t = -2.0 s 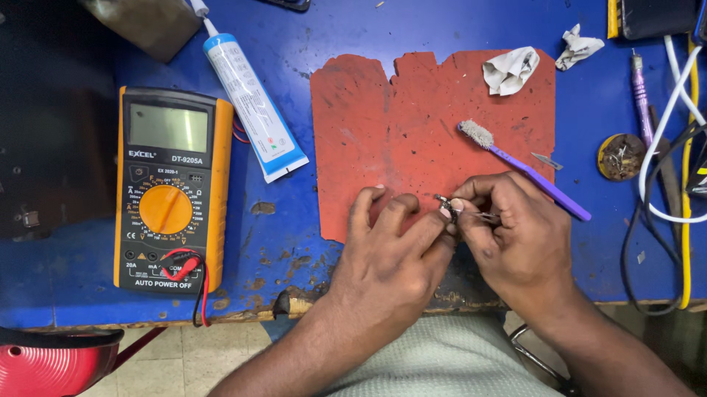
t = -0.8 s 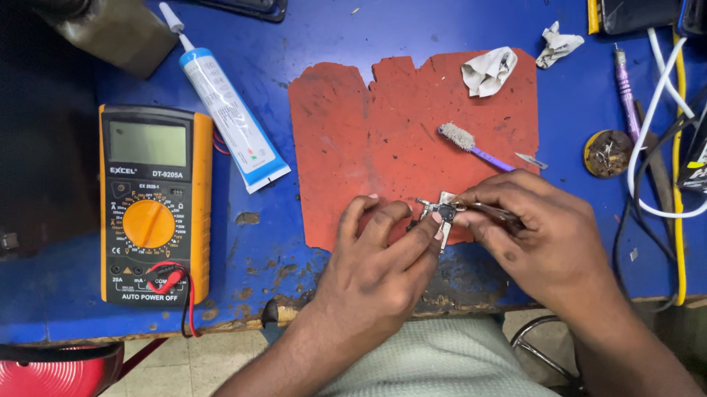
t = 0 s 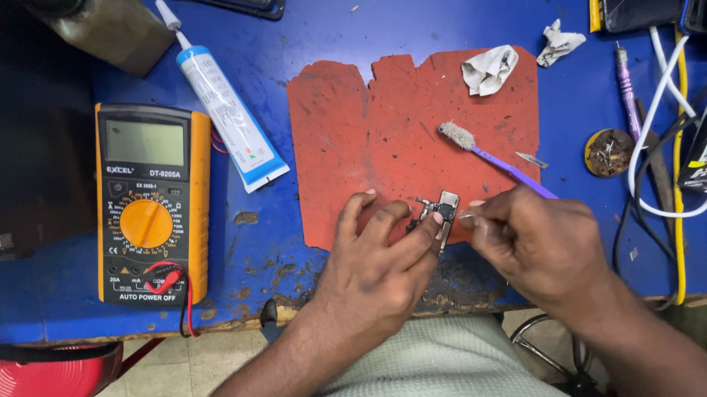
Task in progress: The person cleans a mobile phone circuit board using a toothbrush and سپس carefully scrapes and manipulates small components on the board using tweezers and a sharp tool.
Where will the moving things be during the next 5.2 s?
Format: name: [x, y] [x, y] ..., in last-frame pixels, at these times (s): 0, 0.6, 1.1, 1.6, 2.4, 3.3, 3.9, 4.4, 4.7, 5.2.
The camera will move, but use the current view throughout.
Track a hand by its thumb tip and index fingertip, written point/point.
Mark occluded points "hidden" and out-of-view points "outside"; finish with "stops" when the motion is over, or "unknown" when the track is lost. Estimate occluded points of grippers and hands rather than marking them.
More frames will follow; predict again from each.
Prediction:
phone circuit board: [444, 217] [447, 217] [448, 218] [448, 211] [436, 210] [431, 204] stops
perforated metal tweezers: [541, 187] [584, 168] [577, 228] [611, 153] [563, 152] stops
flat metal cutter blade: [468, 214] [525, 222] [525, 222] [525, 222] [475, 211] [448, 196] [448, 196] [448, 198] stops
left hand: [422, 268]/[434, 239] [417, 264]/[436, 238] [438, 253]/[443, 189] [450, 250]/[441, 186] [437, 249]/[430, 174] [429, 238]/[422, 169] stops
right hand: [467, 226]/[481, 212] [567, 167]/[556, 142] [650, 201]/[574, 220] [585, 160]/[608, 144] [498, 213]/[500, 198] [461, 203]/[461, 188] [464, 203]/[463, 190] [461, 205]/[465, 189] [459, 209]/[461, 195] [458, 207]/[460, 194]

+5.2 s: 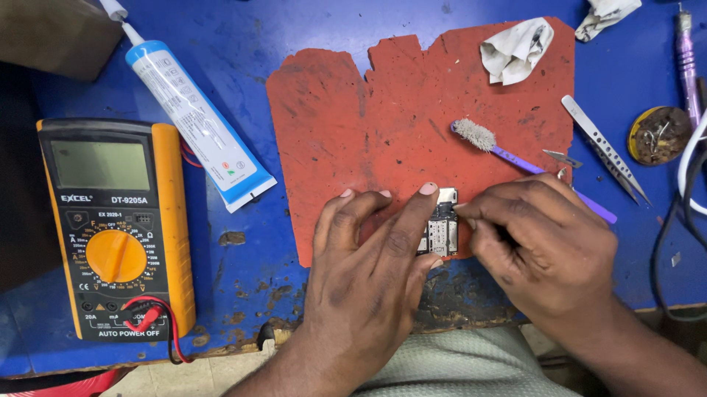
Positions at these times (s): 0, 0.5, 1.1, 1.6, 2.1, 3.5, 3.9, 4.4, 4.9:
phone circuit board: [442, 224] [442, 224] [442, 223] [442, 224] [442, 226] [441, 223] [442, 222] [442, 224] [458, 227]
flat metal cutter blade: [460, 206] [456, 201] [455, 201] [455, 205] [457, 208] [463, 205] [456, 202] [456, 211] [544, 235]
left hand: [440, 259]/[430, 188] [441, 262]/[431, 190] [440, 261]/[431, 189] [440, 259]/[430, 188] [442, 261]/[433, 190] [439, 259]/[428, 188] [439, 260]/[428, 188] [440, 258]/[428, 186] [450, 264]/[444, 194]
right hand: [475, 219]/[478, 205] [475, 216]/[475, 200] [475, 213]/[473, 198] [476, 218]/[472, 203] [479, 220]/[471, 206] [487, 219]/[480, 205] [482, 216]/[473, 200] [482, 222]/[473, 207] [559, 260]/[552, 237]

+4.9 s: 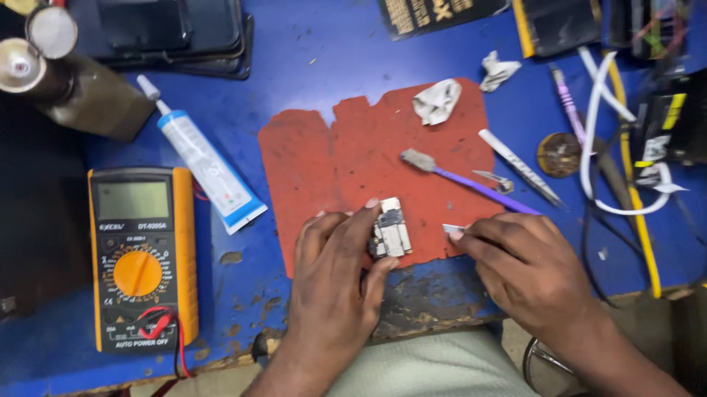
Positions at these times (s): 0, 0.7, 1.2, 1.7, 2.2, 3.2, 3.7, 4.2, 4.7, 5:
phone circuit board: [391, 229] [382, 248] [380, 261] [420, 205] [422, 250] [388, 245] stops
flat metal cutter blade: [455, 230] [461, 247] stops
larger crumpled white tissue: [437, 101] [450, 93] outside [102, 50] [242, 60] [434, 227] [435, 233] [479, 226] [433, 230] [436, 229]
left hand: [393, 263]/[374, 202] [385, 278]/[368, 217] [380, 285]/[366, 230] [405, 225]/[399, 195] [402, 262]/[389, 221] [380, 276]/[371, 214] stops
right hand: [476, 252]/[463, 233] [449, 88]/[452, 98] [89, 56]/[94, 31] [18, 84]/[15, 77] [168, 114]/[141, 104] [426, 265]/[408, 236] [427, 261]/[405, 231] [484, 240]/[470, 217] [432, 271]/[406, 231] [433, 269]/[406, 232]

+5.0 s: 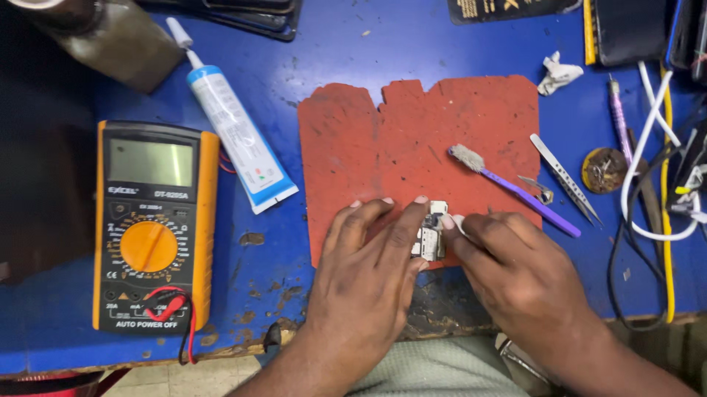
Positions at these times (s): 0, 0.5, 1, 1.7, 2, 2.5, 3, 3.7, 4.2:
larger crumpled white tissue: [456, 223] [452, 223] [513, 221] [503, 226] [497, 231] stops
left hand: [419, 263]/[421, 199] [418, 266]/[422, 202] [393, 272]/[431, 209] [418, 266]/[440, 211] [412, 254]/[417, 198] [403, 251]/[424, 199] [419, 258]/[421, 201] [425, 259]/[423, 207] [425, 259]/[423, 207]
right hand: [464, 262]/[444, 223] [456, 262]/[440, 225] [524, 232]/[516, 216] [514, 236]/[506, 218] [507, 239]/[502, 222] [500, 233]/[495, 218] stops

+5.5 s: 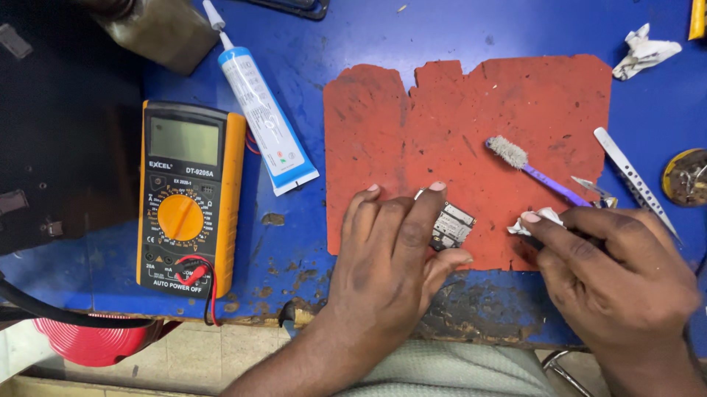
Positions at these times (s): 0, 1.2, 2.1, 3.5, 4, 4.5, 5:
phone circuit board: [449, 224] [444, 212] [437, 227] [459, 257] [450, 267] [450, 261] [464, 240]
perforated metal tweezers: [635, 182] [635, 182] [635, 182] [635, 182] [604, 241] [575, 297] [548, 349]
larger crumpled white tissue: [536, 223] [541, 214] [616, 166] [666, 159] stops
left hand: [467, 259]/[438, 188] [428, 242]/[413, 197] [406, 237]/[420, 188] [430, 273]/[457, 235] [440, 289]/[443, 235] [440, 279]/[434, 232] [455, 277]/[464, 227]
right hand: [546, 235]/[538, 215] [557, 226]/[545, 213] [653, 196]/[643, 169] outside [630, 190]/[644, 164] unknown

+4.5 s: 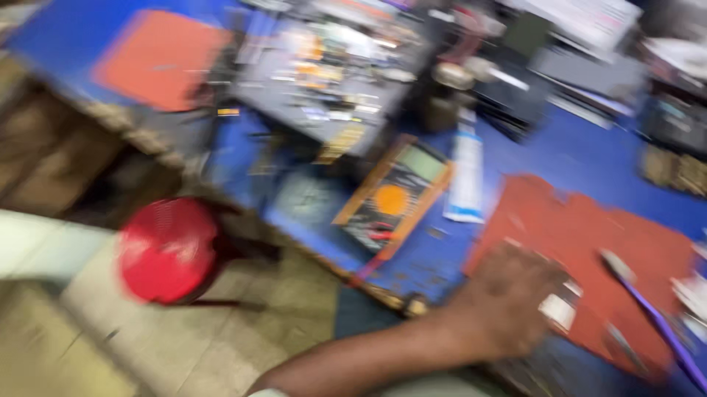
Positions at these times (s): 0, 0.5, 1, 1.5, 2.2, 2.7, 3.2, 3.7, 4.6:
perforated metal tweezers: [621, 353] [605, 375] [584, 374] [581, 373] [581, 372] [582, 371] [586, 372] [586, 371] [594, 367]
left hand: [543, 320]/[558, 280] [553, 324]/[572, 291] [551, 323]/[573, 293] [551, 324]/[572, 296] [548, 324]/[566, 300] [548, 324]/[565, 303] [547, 326]/[564, 304] [544, 326]/[561, 307] [542, 327]/[558, 302]

